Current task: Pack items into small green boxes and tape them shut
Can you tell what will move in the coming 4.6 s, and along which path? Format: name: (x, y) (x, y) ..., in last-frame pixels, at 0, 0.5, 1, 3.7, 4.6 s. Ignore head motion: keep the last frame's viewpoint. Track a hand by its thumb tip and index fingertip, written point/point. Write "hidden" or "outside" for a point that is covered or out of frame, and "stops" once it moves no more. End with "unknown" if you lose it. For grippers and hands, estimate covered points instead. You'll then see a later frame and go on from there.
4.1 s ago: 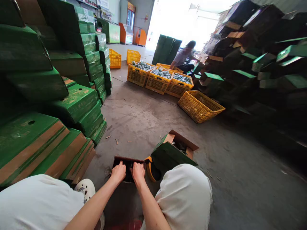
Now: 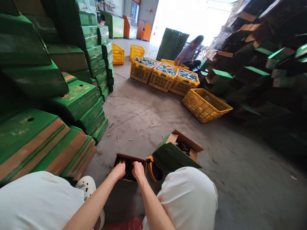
small green cardboard box: (130, 169) (129, 172) (127, 171) (125, 177) (125, 179)
left hand: (121, 171)/(125, 161) (124, 172)/(127, 170) (118, 161)/(121, 158) (120, 164)/(115, 158) (118, 175)/(113, 164)
right hand: (136, 168)/(131, 166) (138, 172)/(136, 170) (140, 163)/(139, 165) (122, 181)/(123, 168) (124, 184)/(123, 182)

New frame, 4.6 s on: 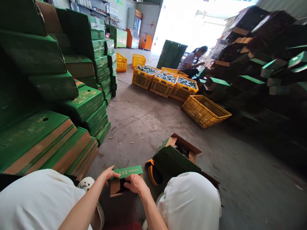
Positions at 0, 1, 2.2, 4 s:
left hand: (119, 176)/(114, 166) (121, 171)/(116, 158) (120, 192)/(126, 165) unknown
right hand: (125, 184)/(124, 183) (122, 172)/(123, 161) (123, 184)/(127, 163) (112, 179)/(109, 171)

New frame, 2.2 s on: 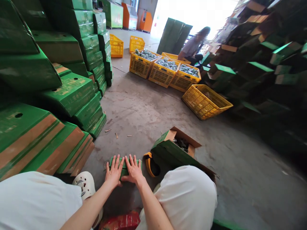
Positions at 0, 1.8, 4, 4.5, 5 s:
small green cardboard box: (125, 169) (124, 170) (128, 167) (129, 168) (131, 167)
orange tape dispenser: (151, 164) (151, 164) (130, 159) (128, 162) (129, 159)
right hand: (121, 177)/(125, 156) (109, 173)/(106, 165) (129, 158)/(135, 164) (129, 159)/(136, 164) (130, 157)/(137, 162)

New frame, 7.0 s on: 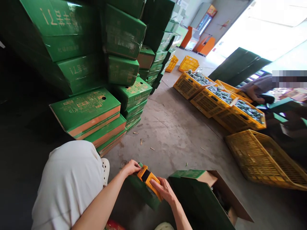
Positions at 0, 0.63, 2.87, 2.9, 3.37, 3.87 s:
orange tape dispenser: (151, 182) (151, 185) hidden hidden (160, 200) (159, 201)
right hand: (151, 180)/(155, 187) (150, 185)/(158, 193) unknown

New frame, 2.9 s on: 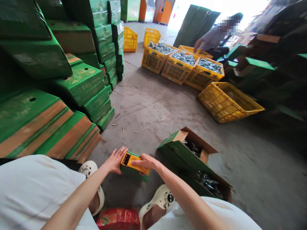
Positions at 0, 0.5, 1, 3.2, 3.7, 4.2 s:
small green cardboard box: (134, 167) (134, 166) (134, 167) (125, 164) stops
orange tape dispenser: hidden (147, 169) (147, 170) (161, 174) stops
left hand: (121, 174)/(128, 149) (121, 173)/(128, 149) (128, 175)/(136, 155) (133, 175)/(141, 158) (135, 178)/(141, 159) (136, 181)/(144, 163)

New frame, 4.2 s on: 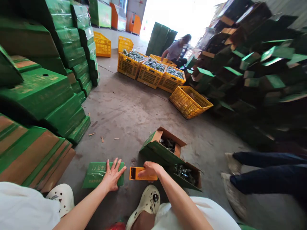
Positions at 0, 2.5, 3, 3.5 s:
small green cardboard box: (104, 175) (102, 178) (105, 174) (113, 178)
orange tape dispenser: (142, 174) (132, 175) (138, 172) hidden
left hand: (119, 189)/(126, 167) (118, 191)/(125, 173) (110, 191)/(117, 161) (116, 170)/(110, 156)
right hand: (140, 178)/(146, 176) (127, 175)/(130, 171) (135, 176)/(138, 168) unknown

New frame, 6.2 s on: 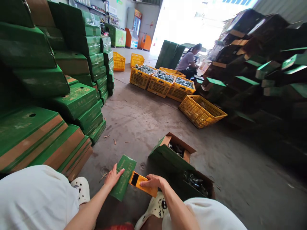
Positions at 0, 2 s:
left hand: (122, 169)/(119, 165) (118, 175)/(113, 161)

